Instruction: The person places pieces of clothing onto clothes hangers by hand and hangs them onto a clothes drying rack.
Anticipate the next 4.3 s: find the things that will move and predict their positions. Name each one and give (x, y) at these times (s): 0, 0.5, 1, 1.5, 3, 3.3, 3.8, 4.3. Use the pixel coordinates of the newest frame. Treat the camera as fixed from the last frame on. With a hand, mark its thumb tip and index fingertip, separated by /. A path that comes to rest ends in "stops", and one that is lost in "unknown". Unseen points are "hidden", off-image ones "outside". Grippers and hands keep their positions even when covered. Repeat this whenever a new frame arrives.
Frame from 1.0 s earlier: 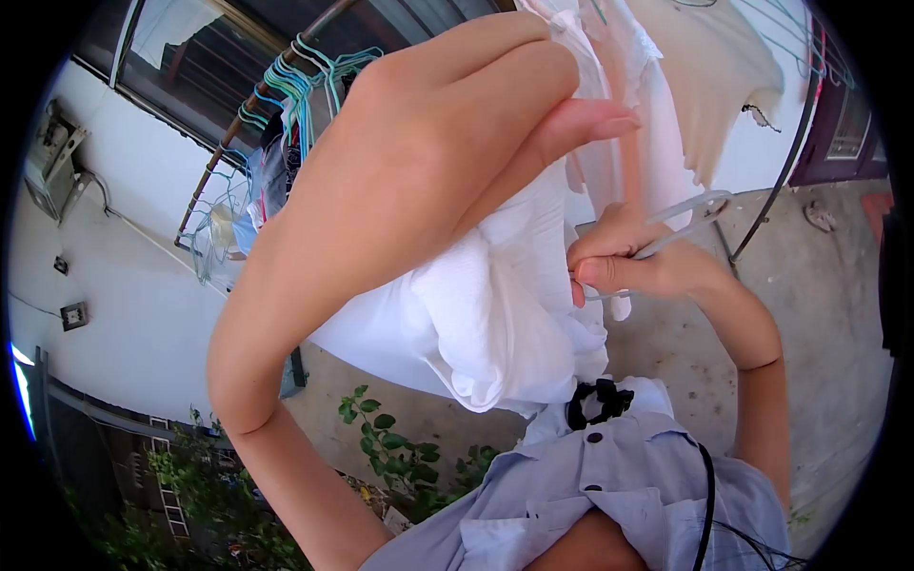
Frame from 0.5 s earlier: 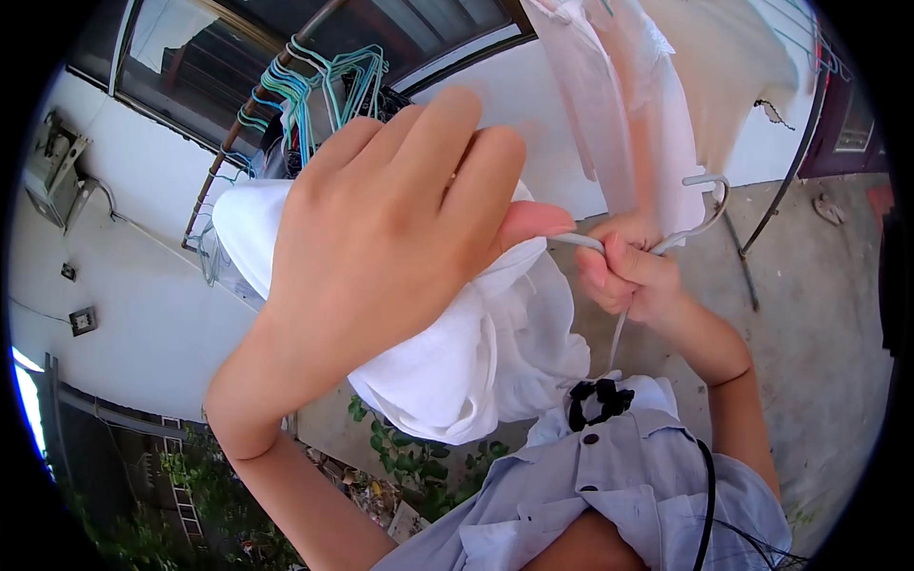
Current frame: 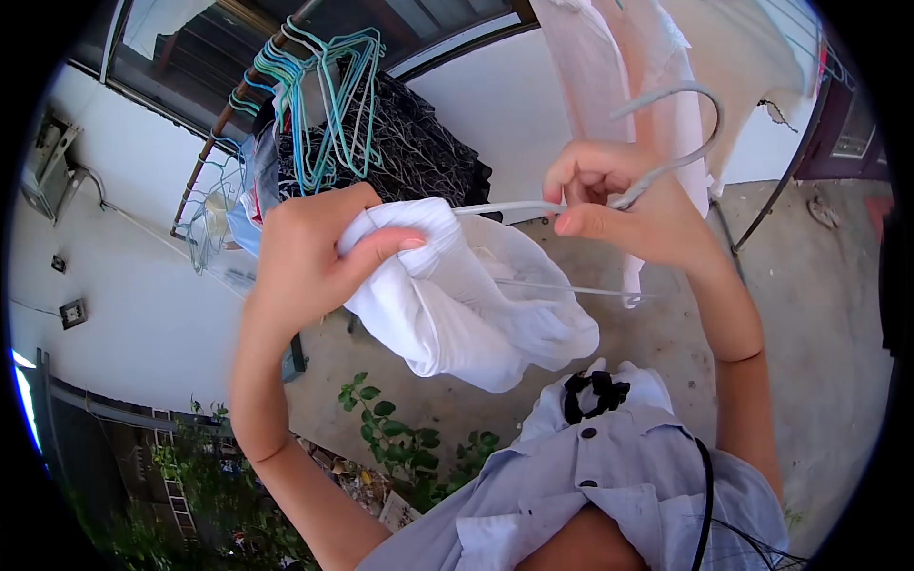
white shorts: (464, 300) (411, 281) (436, 319) (437, 320) (497, 313) (510, 307) (537, 256) (568, 195)
grey clothes hanger: (600, 204) (338, 90) (293, 238) (262, 230) (415, 253) (451, 239) (436, 139) (427, 48)
left hand: (407, 237)/(365, 220) (231, 213)/(259, 205) (236, 343)/(248, 351) (227, 342)/(244, 357) (342, 319)/(333, 316) (393, 277)/(364, 274) (391, 251)/(393, 239) (489, 306)/(488, 303)
right hand: (565, 205)/(566, 192) (550, 250)/(522, 221) (593, 206)/(607, 191) (635, 200)/(639, 187) (575, 254)/(547, 182) (449, 246)/(497, 239) (432, 133)/(480, 145) (426, 40)/(431, 51)

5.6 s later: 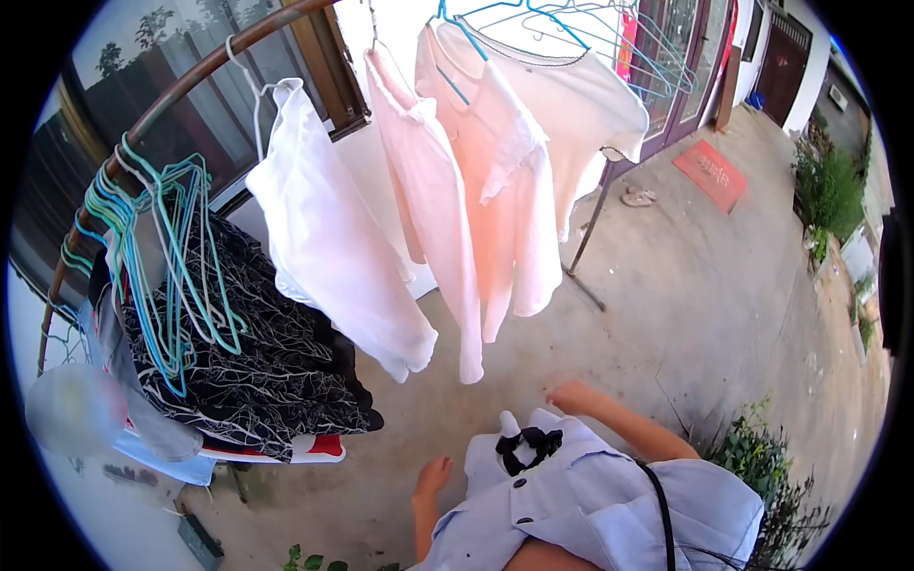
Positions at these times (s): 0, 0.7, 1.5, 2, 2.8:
left hand: (450, 458)/(446, 457) (502, 418)/(497, 417) (475, 475)/(469, 477) (475, 469)/(469, 468) (488, 401)/(488, 404)
right hand: (550, 400)/(545, 401) (596, 185)/(617, 166) (561, 230)/(564, 230) (569, 256)/(568, 250) (661, 445)/(663, 440)

